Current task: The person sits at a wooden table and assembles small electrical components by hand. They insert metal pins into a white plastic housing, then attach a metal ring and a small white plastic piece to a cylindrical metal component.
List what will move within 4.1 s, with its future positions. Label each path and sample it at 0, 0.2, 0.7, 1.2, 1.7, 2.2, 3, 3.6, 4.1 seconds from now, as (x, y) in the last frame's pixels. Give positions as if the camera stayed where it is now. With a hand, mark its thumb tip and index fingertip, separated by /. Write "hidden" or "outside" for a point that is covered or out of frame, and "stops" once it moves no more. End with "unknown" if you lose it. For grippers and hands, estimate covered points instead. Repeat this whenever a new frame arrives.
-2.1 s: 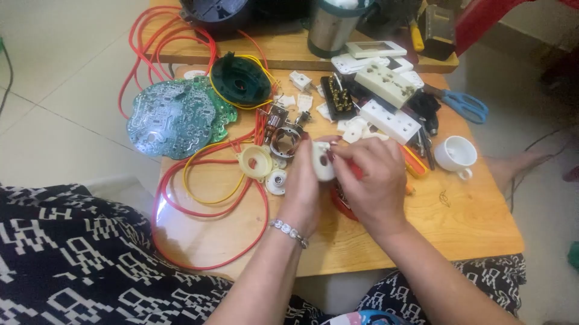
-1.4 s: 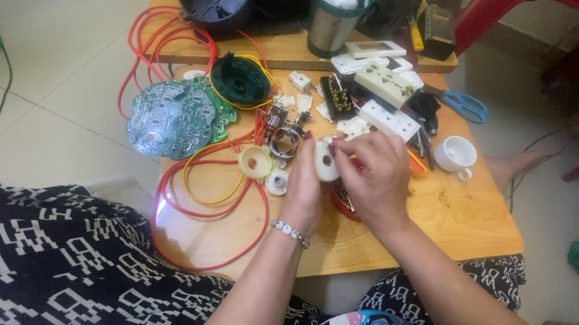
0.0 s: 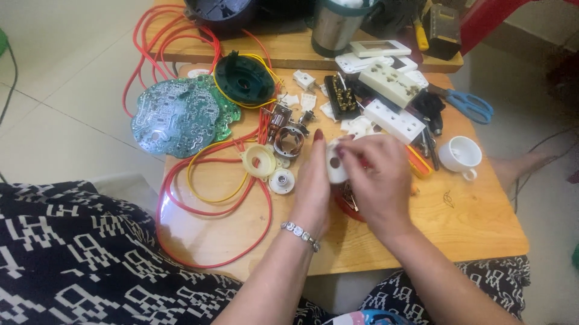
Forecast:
round white plastic housing with center hole: (336, 162) (327, 160) (315, 151) (314, 148) (335, 165) (320, 157) (311, 153) (316, 148) (318, 153)
small white cotton wad: (329, 153) (329, 152) (329, 152) (332, 147) (336, 141) hidden hidden (349, 142) (329, 139)
left hand: (318, 135)/(335, 139) (308, 130)/(319, 129) (291, 129)/(308, 118) (285, 126)/(306, 113) (290, 129)/(342, 128) (283, 128)/(325, 128) (271, 124)/(309, 117) (305, 118)/(311, 120) (302, 120)/(315, 122)
right hand: (344, 151)/(341, 146) (363, 145)/(363, 132) (335, 157)/(334, 149) (339, 160)/(332, 153) (344, 147)/(341, 143) (324, 165)/(321, 159) (330, 165)/(325, 162) (358, 143)/(353, 137) (339, 146)/(334, 137)

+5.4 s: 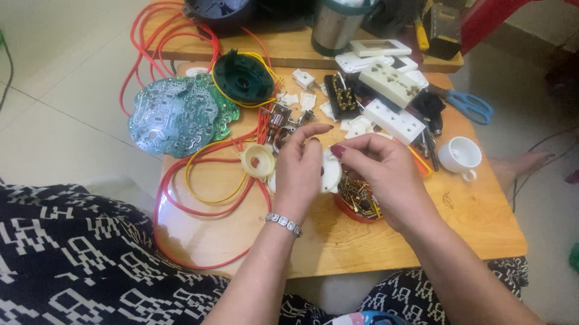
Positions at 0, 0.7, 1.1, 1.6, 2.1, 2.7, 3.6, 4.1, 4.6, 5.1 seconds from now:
round white plastic housing with center hole: (329, 172) (326, 168) (327, 169) (316, 158) (331, 168) (331, 154) (313, 151) (308, 150) (318, 146) (320, 155)
small white cotton wad: (329, 154) (331, 157) (330, 155) (324, 163) (332, 149) (332, 141) (326, 139) (308, 175) (315, 165) (323, 159)
left hand: (314, 147)/(330, 129) (303, 141)/(317, 117) (304, 142)/(319, 117) (294, 138)/(307, 113) (312, 140)/(333, 121) (318, 116)/(336, 123) (295, 123)/(304, 134) (294, 124)/(297, 130) (309, 130)/(316, 133) (307, 128)/(323, 132)
right hand: (337, 153)/(337, 148) (337, 154)/(339, 157) (336, 153)/(337, 158) (329, 160)/(329, 165) (339, 147)/(338, 154) (336, 146)/(334, 145) (327, 146)/(332, 144) (313, 170)/(314, 170) (320, 163)/(320, 160) (329, 161)/(326, 159)

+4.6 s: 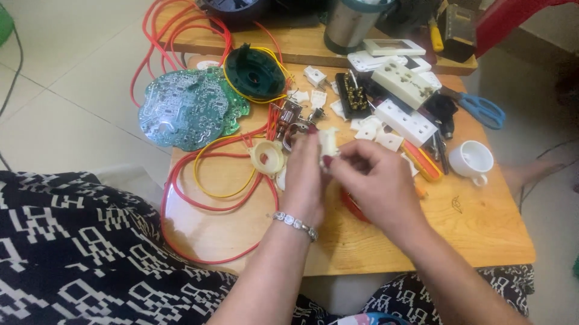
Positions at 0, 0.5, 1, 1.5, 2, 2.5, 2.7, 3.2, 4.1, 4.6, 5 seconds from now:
round white plastic housing with center hole: (327, 146) (328, 155) (331, 161) (348, 171) (338, 168) (348, 160) (340, 165) (334, 163) (343, 161) (354, 172) (348, 175)
small white cotton wad: (324, 165) (332, 160) (340, 155) (347, 150) (352, 155) (359, 149) (360, 140) (343, 146) (353, 145) (359, 144) (343, 153)
left hand: (319, 130)/(325, 133) (317, 128)/(333, 133) (324, 139)/(340, 144) (334, 140)/(358, 140) (322, 136)/(335, 137) (334, 134)/(344, 143) (329, 141)/(340, 143) (320, 140)/(329, 145) (331, 137)/(332, 144) (345, 140)/(354, 154) (336, 138)/(349, 164)
right hand: (329, 164)/(329, 160) (339, 162)/(335, 161) (336, 160)/(337, 169) (353, 149)/(349, 164) (355, 152)/(350, 152) (361, 150)/(358, 144) (368, 137)/(363, 132) (344, 156)/(348, 152) (356, 157)/(356, 159) (361, 151)/(366, 142) (354, 157)/(350, 149)

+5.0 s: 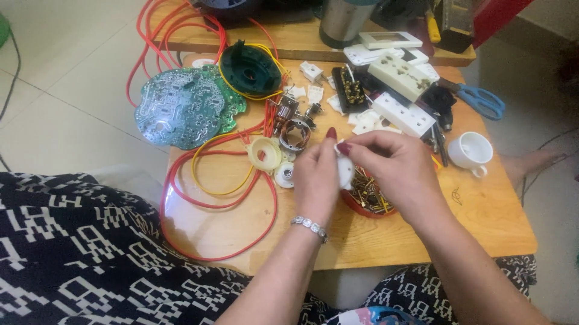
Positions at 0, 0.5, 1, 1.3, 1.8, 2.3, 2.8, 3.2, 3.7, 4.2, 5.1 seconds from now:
round white plastic housing with center hole: (345, 170) (345, 173) (341, 169) (335, 162) (320, 157) (321, 158) (334, 162) (331, 163) (321, 162) (334, 152) (342, 148)
small white cotton wad: (338, 148) (342, 145) (345, 141) (347, 140) (331, 151) (328, 154) (336, 141) hidden hidden hidden (367, 133)
left hand: (331, 133)/(345, 159) (325, 136)/(343, 162) (316, 134)/(331, 147) (312, 132)/(328, 141) (299, 132)/(313, 135) (298, 133)/(313, 136) (306, 128)/(322, 131) (305, 130)/(320, 133) (300, 146)/(318, 143) (326, 129)/(335, 131) (334, 137)/(328, 129)
right hand: (350, 152)/(346, 144) (343, 154)/(347, 151) (342, 147)/(340, 147) (351, 136)/(350, 141) (337, 160)/(335, 152) (335, 164)/(334, 155) (346, 144)/(344, 137) (340, 151)/(339, 146) (332, 161)/(331, 158) (346, 152)/(342, 146) (376, 128)/(376, 122)

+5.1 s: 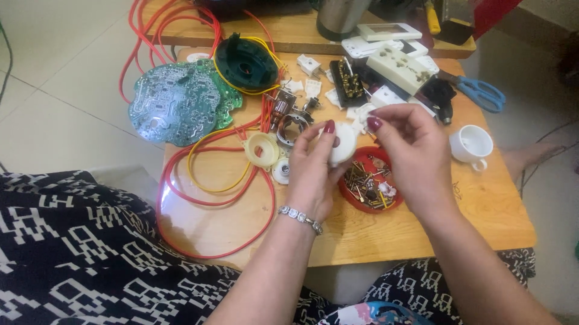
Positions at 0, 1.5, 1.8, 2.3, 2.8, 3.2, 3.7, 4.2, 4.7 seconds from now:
round white plastic housing with center hole: (340, 143) (327, 136) (337, 138) (346, 144) (350, 151) (344, 137) (344, 149) (346, 153) (364, 151)
small white cotton wad: (365, 127) (337, 145) (352, 134) (357, 130) (357, 131) (381, 124) (355, 126) hidden hidden
left hand: (332, 131)/(326, 123) (312, 123)/(318, 126) (332, 130)/(333, 138) (337, 127)/(340, 139) (340, 131)/(349, 143) (334, 119)/(348, 133) (334, 119)/(346, 141) (338, 123)/(345, 140) (338, 126)/(354, 156)
right hand: (374, 122)/(374, 116) (339, 150)/(343, 143) (361, 137)/(357, 126) (365, 132)/(360, 126) (369, 135)/(359, 129) (394, 131)/(389, 118) (358, 134)/(356, 125) (365, 141)/(358, 152) (379, 142)/(374, 151)

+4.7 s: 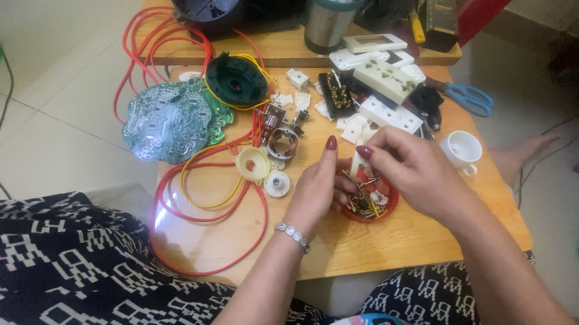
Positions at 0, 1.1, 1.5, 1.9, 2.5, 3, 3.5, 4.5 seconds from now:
round white plastic housing with center hole: (356, 163) (345, 180) (349, 164) (364, 154) (373, 152) (372, 160) (364, 168) (347, 159)
left hand: (330, 139)/(349, 167) (360, 150)/(361, 143) (362, 145)/(353, 118) (373, 164)/(365, 124) (381, 165)/(377, 134) (361, 147)/(360, 144) (377, 187)/(355, 151) (344, 141)/(340, 138)
right hand: (370, 154)/(367, 163) (351, 197)/(354, 197) (365, 168)/(354, 175) (360, 166)/(356, 174) (373, 158)/(364, 161) (387, 142)/(373, 152) (374, 157)/(366, 164) (392, 146)/(383, 138)

